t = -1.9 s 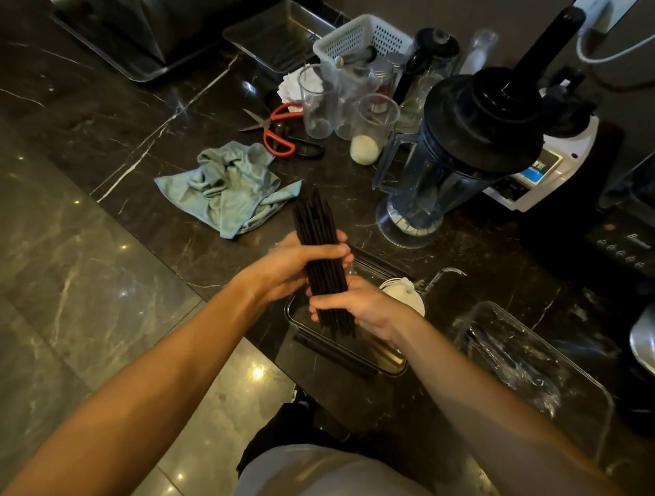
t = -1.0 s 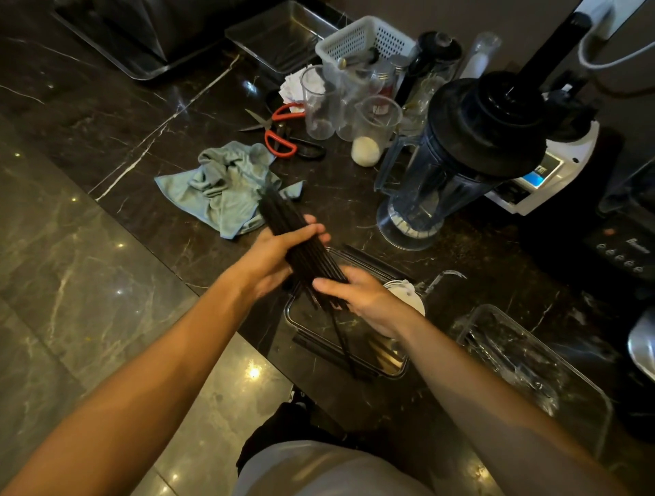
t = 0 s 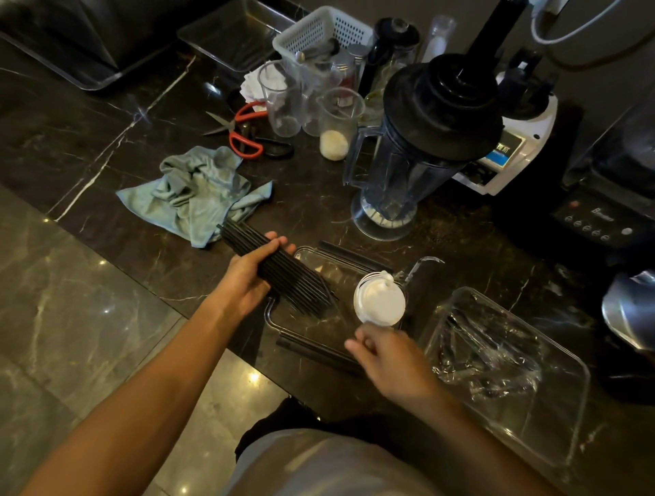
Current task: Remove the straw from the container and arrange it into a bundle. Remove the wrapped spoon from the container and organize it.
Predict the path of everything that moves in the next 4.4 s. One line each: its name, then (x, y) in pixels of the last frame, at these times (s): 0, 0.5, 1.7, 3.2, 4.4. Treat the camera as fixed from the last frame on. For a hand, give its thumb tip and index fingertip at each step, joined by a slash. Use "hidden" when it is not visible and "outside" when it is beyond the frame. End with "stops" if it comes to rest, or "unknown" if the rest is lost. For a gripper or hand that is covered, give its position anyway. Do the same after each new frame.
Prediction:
bundle of black straws: (277, 268) (297, 278) (300, 273) (341, 338) (346, 336)
left hand: (279, 246)/(279, 234) (299, 251)/(300, 243) (308, 249)/(306, 243) (336, 347)/(350, 321) (336, 343)/(349, 302)
right hand: (348, 341)/(358, 351) (339, 278)/(332, 286) (356, 272)/(336, 275) (354, 352)/(357, 329) (377, 359)/(379, 339)

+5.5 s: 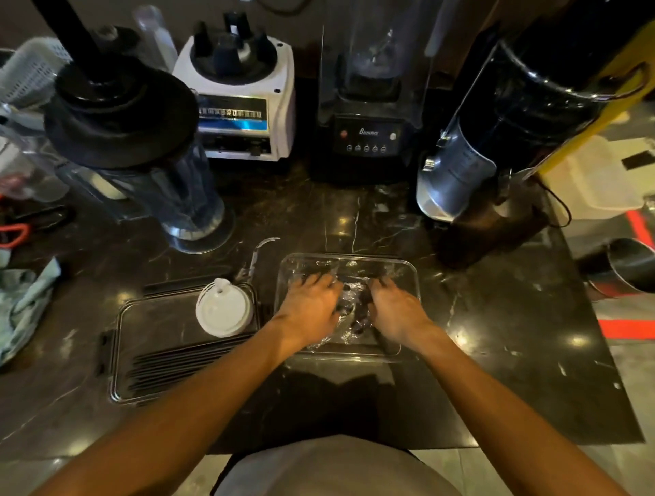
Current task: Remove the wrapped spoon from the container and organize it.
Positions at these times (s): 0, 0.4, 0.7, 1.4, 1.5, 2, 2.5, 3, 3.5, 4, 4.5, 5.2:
bunch of plastic-wrapped spoons: (350, 312) (354, 318) (351, 316) (339, 312) (335, 312) (336, 296) (345, 297) (324, 286) (319, 281) (331, 282) (319, 285) (293, 289)
left hand: (339, 309)/(344, 279) (345, 305)/(343, 286) (347, 290)/(356, 282) (332, 292)/(340, 294) (330, 288)/(338, 288) (335, 288)/(334, 282) (343, 281)/(348, 282) (324, 276)/(329, 282) (319, 273)/(326, 280) (330, 277)/(336, 280) (324, 273)/(325, 272) (299, 270)/(301, 267)
right hand: (372, 308)/(369, 286) (373, 304)/(367, 295) (361, 287)/(355, 280) (375, 293)/(372, 291) (373, 310)/(368, 301) (368, 290)/(366, 293) (350, 296)/(350, 296) (362, 327)/(359, 310) (379, 312)/(382, 311) (373, 295)/(372, 289) (357, 290)/(355, 288) (352, 305)/(355, 314)

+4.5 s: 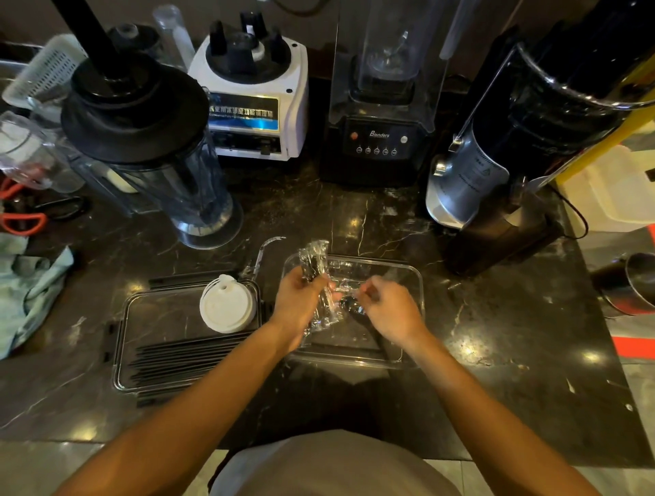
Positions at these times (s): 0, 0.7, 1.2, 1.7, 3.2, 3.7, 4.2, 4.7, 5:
bunch of plastic-wrapped spoons: (321, 286) (296, 289) (309, 288) (336, 302) (269, 267) (230, 293) (217, 311) (260, 298) (330, 294)
left hand: (327, 275)/(328, 274) (302, 270)/(305, 268) (317, 276)/(318, 272) (344, 293)/(351, 296) (274, 259)/(281, 254) (231, 283)/(240, 276) (219, 302)/(226, 291) (269, 289)/(274, 281) (325, 284)/(335, 274)
right hand: (360, 293)/(358, 291) (354, 309)/(356, 317) (372, 299)/(372, 304) (372, 295)/(378, 296) (341, 314)/(352, 310) (327, 317)/(324, 314) (329, 304)/(285, 294) (337, 305)/(339, 302) (342, 300)/(339, 304)

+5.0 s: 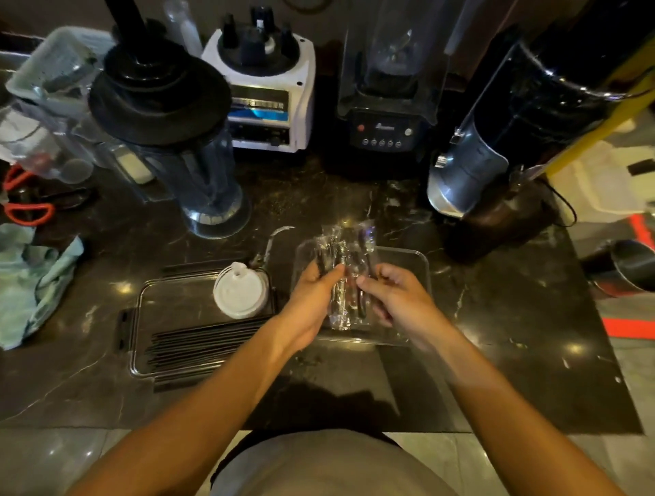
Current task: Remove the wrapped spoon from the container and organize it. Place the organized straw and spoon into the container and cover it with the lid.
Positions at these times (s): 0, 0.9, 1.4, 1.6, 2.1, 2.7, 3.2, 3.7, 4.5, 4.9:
bunch of plastic-wrapped spoons: (345, 276) (368, 265) (363, 292) (359, 294) (369, 290) (374, 286) (375, 281) stops
left hand: (341, 266)/(349, 257) (386, 253)/(394, 260) (362, 297)/(345, 266) (356, 308)/(340, 274) (355, 299)/(343, 272) (354, 297)/(353, 298) (359, 297)/(356, 280) (351, 297)/(350, 276) (248, 279)/(234, 248) (194, 373)/(185, 313)
right hand: (358, 280)/(355, 284) (358, 297)/(363, 290) (386, 301)/(385, 293) (387, 304)/(380, 283) (381, 317)/(383, 313) (373, 317)/(378, 314) (376, 313)/(381, 309) (379, 313)/(383, 314) (261, 273)/(262, 234) (202, 361)/(203, 317)

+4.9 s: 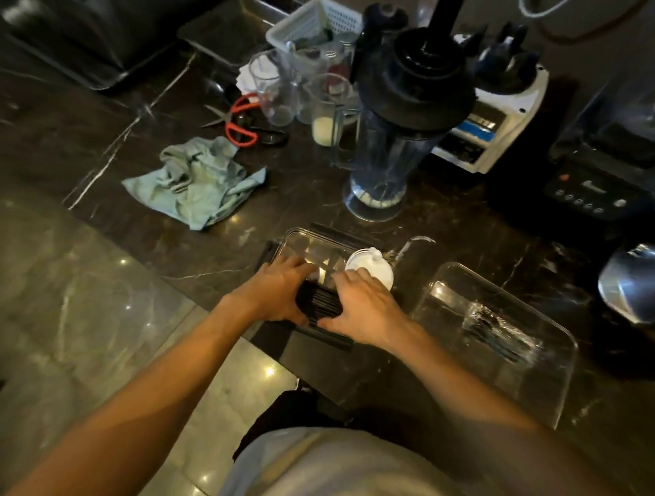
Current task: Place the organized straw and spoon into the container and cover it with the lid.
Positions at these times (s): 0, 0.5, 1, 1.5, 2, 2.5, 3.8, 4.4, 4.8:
bundle of black straws: (318, 301) (310, 306) (311, 318) (311, 316) (339, 277) (463, 302) (432, 352) (435, 358) (433, 358)
left hand: (306, 322)/(318, 270) (293, 314)/(307, 285) (296, 320)/(306, 300) (295, 317)/(306, 304) (333, 280)/(338, 273) (490, 284)/(481, 289) (445, 361)/(456, 347) (455, 360)/(471, 336) (459, 344)/(473, 330)
right hand: (320, 317)/(333, 281) (322, 325)/(327, 295) (321, 329)/(326, 303) (319, 330)/(324, 310) (355, 290)/(354, 274) (478, 329)/(479, 309) (475, 378)/(476, 352) (495, 382)/(496, 357) (501, 365)/(502, 353)

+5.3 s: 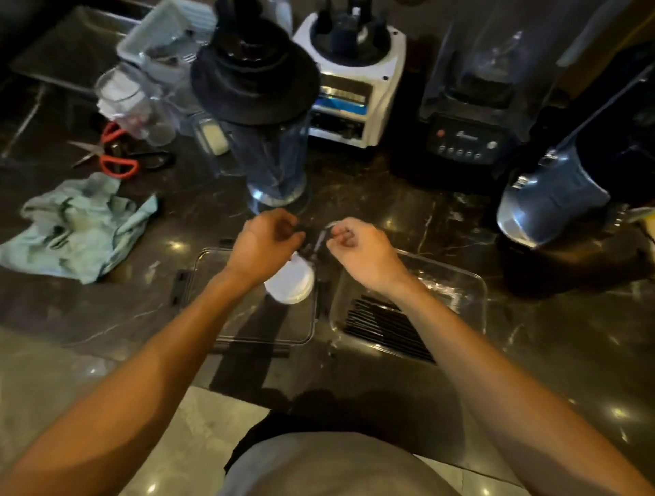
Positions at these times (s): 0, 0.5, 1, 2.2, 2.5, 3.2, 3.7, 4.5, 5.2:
stack of white cup lids: (290, 279) (284, 278) (298, 239) (372, 279) (370, 280) (370, 283) (373, 285) (368, 285) (368, 285)
clear container lid with black latches: (251, 300) (251, 300) (251, 300) (251, 300) (251, 300) (251, 300) (251, 300) (246, 299) (239, 284)
left hand: (301, 237)/(299, 228) (273, 281)/(272, 280) (282, 236)/(280, 240) (389, 290)/(373, 283) (389, 291)/(371, 283) (378, 291)/(362, 283) (368, 273)/(367, 276) (198, 294)/(174, 278) (159, 261)/(171, 269)
right hand: (327, 242)/(328, 234) (293, 270)/(300, 265) (311, 230)/(310, 236) (392, 273)/(390, 264) (389, 281)/(390, 268) (422, 286)/(417, 280) (404, 268)/(399, 268) (272, 292)/(281, 261) (273, 280)/(275, 255)

